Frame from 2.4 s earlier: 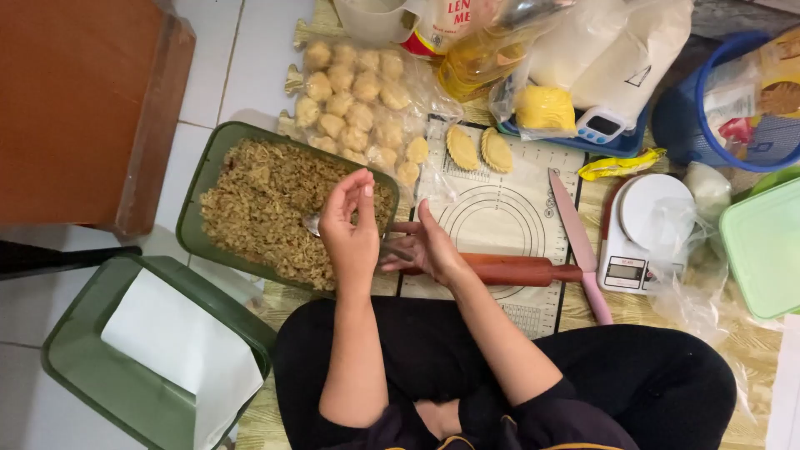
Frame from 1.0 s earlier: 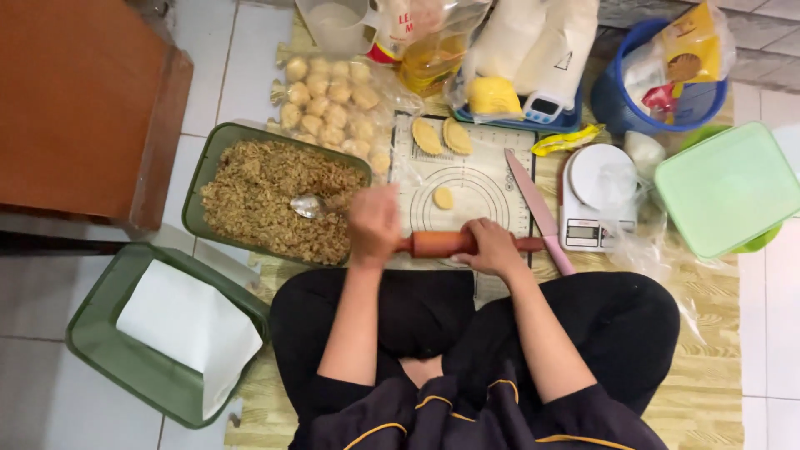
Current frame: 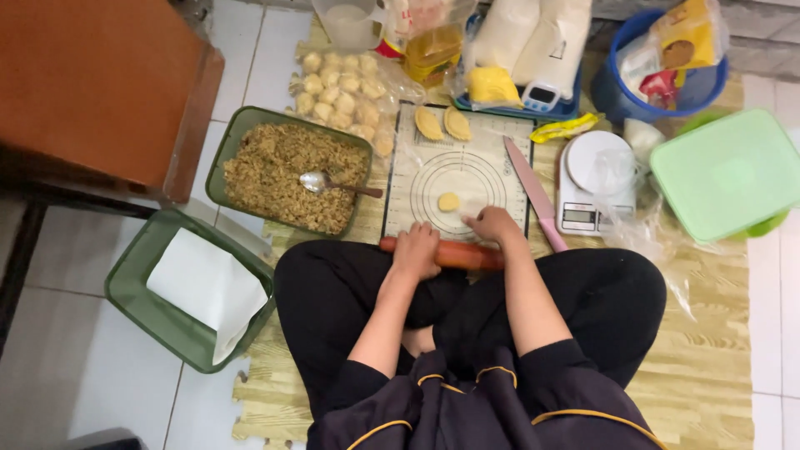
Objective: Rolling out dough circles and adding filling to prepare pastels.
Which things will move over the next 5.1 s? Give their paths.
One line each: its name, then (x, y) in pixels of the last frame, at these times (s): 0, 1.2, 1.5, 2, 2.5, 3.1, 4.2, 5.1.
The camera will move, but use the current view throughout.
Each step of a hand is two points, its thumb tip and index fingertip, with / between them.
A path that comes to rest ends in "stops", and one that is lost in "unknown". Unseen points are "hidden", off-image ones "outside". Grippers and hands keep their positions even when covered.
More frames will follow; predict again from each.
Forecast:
wooden rolling pin: (452, 255) (453, 202) (455, 204) (451, 202) (453, 205) (451, 228) (441, 198) (444, 214)
round dough wrapper: (449, 201) (449, 201) (449, 201) (449, 201) (448, 205) (447, 209) (428, 184) (428, 184)
left hand: (433, 269)/(433, 236) (425, 191)/(408, 173) (426, 199)/(409, 184) (420, 180)/(401, 161) (423, 198)/(410, 183) (437, 239)/(422, 217) (423, 168)/(402, 144) (418, 212)/(398, 200)
right hand: (466, 219)/(480, 223) (462, 190)/(478, 175) (460, 197)/(483, 182) (446, 178)/(463, 168) (453, 189)/(464, 183) (467, 199)/(471, 194) (450, 171)/(468, 165) (447, 201)/(449, 177)

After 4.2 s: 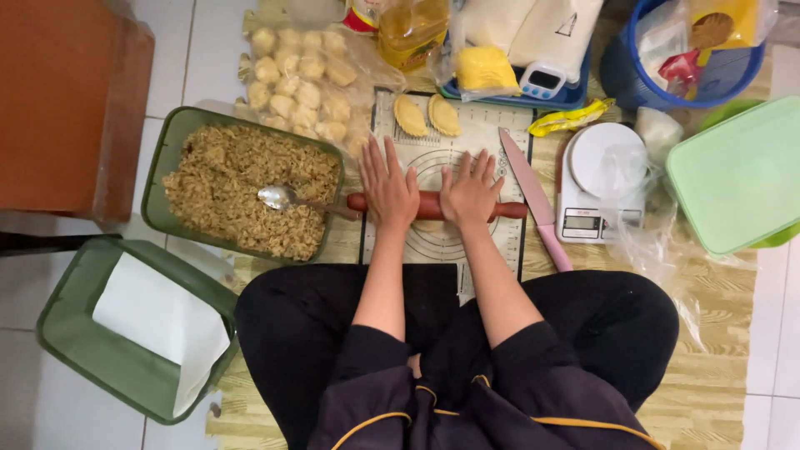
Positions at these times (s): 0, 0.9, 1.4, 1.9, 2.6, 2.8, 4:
wooden rolling pin: (436, 206) (440, 219) (448, 236) (456, 195) (453, 188) (453, 189) (457, 203)
round dough wrapper: (431, 225) (431, 225) (426, 230) (446, 183) stops
left hand: (414, 166)/(388, 137) (408, 219)/(384, 202) (431, 264)/(415, 229) (448, 213)/(430, 178) (417, 159)/(386, 136) (415, 175)/(393, 151) (431, 186)/(406, 162)
right hand: (446, 167)/(466, 156) (442, 200)/(444, 170) (443, 195)/(444, 187) (471, 178)/(487, 168) (463, 158)/(474, 144) (464, 164)/(471, 150) (451, 175)/(461, 165)

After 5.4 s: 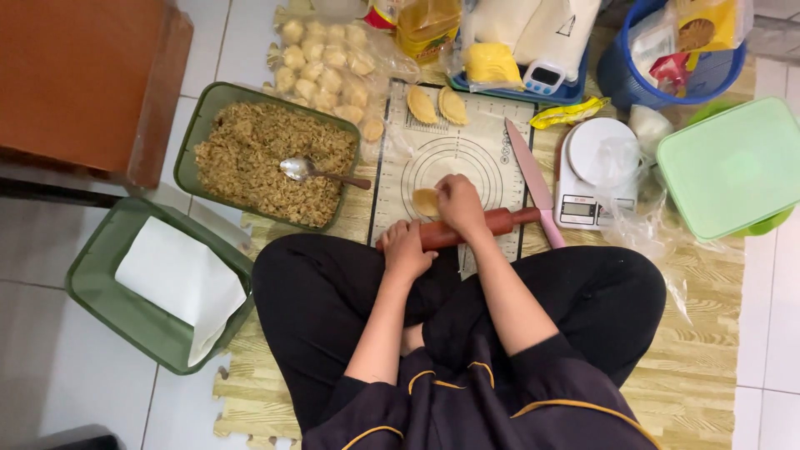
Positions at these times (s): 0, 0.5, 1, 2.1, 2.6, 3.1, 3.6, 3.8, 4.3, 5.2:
wooden rolling pin: (458, 230) (457, 199) (455, 198) (455, 199) (462, 243) (462, 226) (461, 218) stops
round dough wrapper: (426, 201) (441, 177) (441, 177) (441, 177) (444, 193) stops
dough ball: hidden hidden hidden hidden hidden hidden hidden hidden (468, 163) (432, 184)
left hand: (436, 255)/(418, 222) (440, 218)/(426, 186) (422, 158)/(388, 138) (429, 179)/(401, 156) (432, 230)/(421, 214) (440, 215)/(430, 189) (445, 211)/(430, 170) (446, 212)/(431, 178) (448, 177)/(441, 171) (441, 194)/(430, 184)
right hand: (439, 194)/(437, 191) (459, 180)/(469, 175) (453, 163)/(469, 153) (455, 173)/(478, 163) (461, 171)/(460, 168) (406, 119)/(401, 115) (385, 88)/(390, 65) (386, 96)/(395, 82) (477, 158)/(475, 153) (446, 186)/(445, 178)

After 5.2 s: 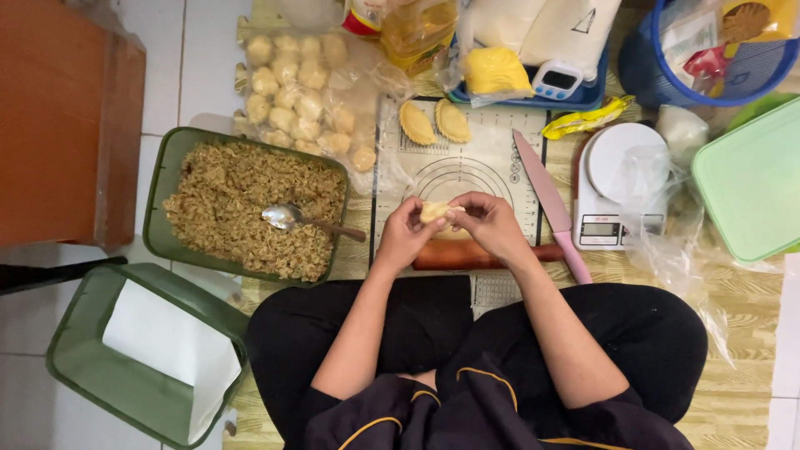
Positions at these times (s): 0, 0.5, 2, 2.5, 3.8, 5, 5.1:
dough ball: (434, 212) (436, 216) (416, 208) (430, 214) (425, 213) (436, 217) (436, 216)
left hand: (445, 222)/(432, 209) (445, 224)/(439, 212) (425, 211)/(419, 199) (428, 211)/(429, 204) (437, 219)/(429, 206) (427, 210)/(432, 206) (429, 212)/(433, 208)
right hand: (450, 217)/(449, 207) (454, 210)/(452, 206) (471, 193)/(468, 190) (474, 187)/(459, 191) (450, 211)/(446, 202) (461, 197)/(457, 195) (462, 194)/(454, 193)

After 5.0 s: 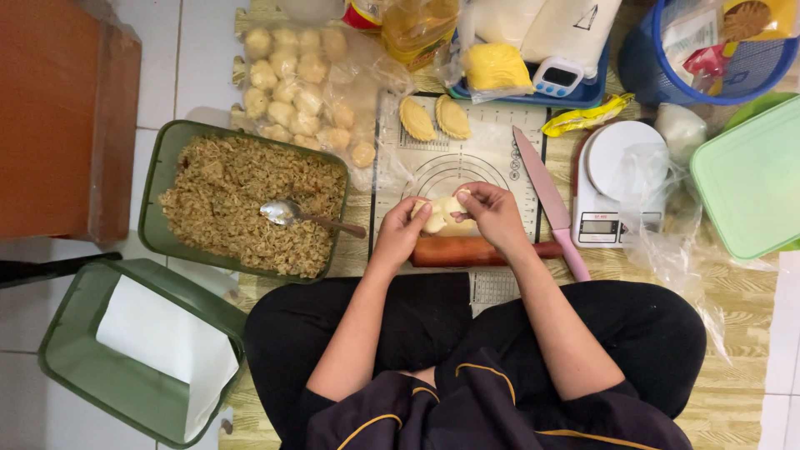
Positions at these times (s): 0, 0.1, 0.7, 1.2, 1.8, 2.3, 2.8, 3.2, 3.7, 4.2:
dough ball: (436, 214) (436, 213) (433, 221) (433, 214) (438, 214) (406, 185) (431, 200) (443, 165) (361, 109) (368, 104)
small dough piece: hidden hidden (471, 194) (459, 196) (459, 195) (459, 193) (448, 238) (433, 225) hidden hidden
left hand: (428, 207)/(432, 203) (429, 208)/(434, 205) (438, 216)/(445, 217) (436, 216)/(439, 209) (442, 222)/(443, 223) (427, 203)/(404, 177) (451, 234)/(421, 187) (436, 222)/(430, 217) (432, 227)/(434, 226) (410, 216)/(417, 217)
right hand: (461, 194)/(457, 192) (463, 191)/(454, 189) (458, 198)/(461, 188) (454, 198)/(449, 185) (444, 210)/(443, 194) (463, 192)/(460, 181) (433, 220)/(439, 196) (448, 166)/(453, 162) (375, 113)/(368, 91) (417, 145)/(410, 124)

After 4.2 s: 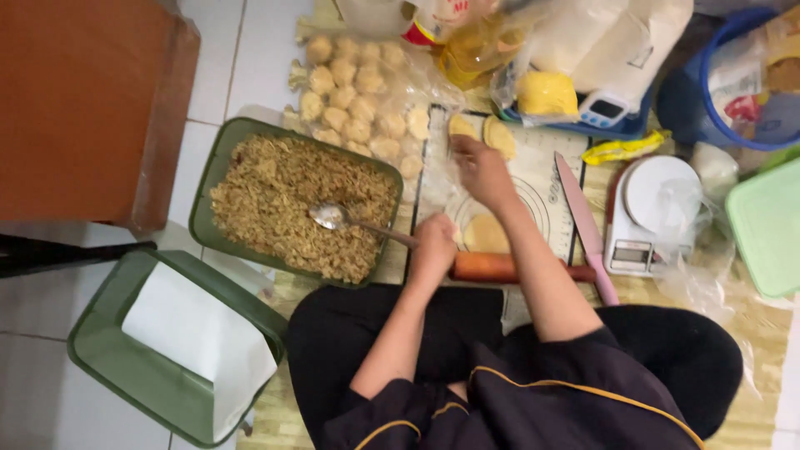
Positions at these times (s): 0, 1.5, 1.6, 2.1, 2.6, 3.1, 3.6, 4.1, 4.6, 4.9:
wooden rolling pin: (502, 267) (502, 267) (502, 267) (502, 267) (502, 267) (489, 260) (493, 234) (495, 230) (493, 238) (489, 261)
round dough wrapper: (485, 234) (481, 229) (481, 229) (489, 242) (538, 197) stops
small dough piece: hidden (453, 245) (453, 244) (447, 235) (497, 243) (514, 246) stops
left hand: (447, 230)/(452, 232) (432, 230)/(431, 226) (432, 228)/(430, 225) (423, 220)/(421, 215) (474, 238)/(476, 215) (471, 238)/(454, 242) (473, 191)/(453, 154) (474, 184)/(449, 153) (462, 221)/(446, 201) (466, 267)/(452, 242)
right hand: (457, 162)/(452, 140) (482, 218)/(499, 201) (482, 222)/(492, 212) (483, 234)/(484, 218) (501, 265)/(501, 237) (495, 277)/(493, 243) (490, 205)/(513, 182) (493, 203)/(518, 181) (500, 229)/(522, 210) (507, 217)/(506, 195)

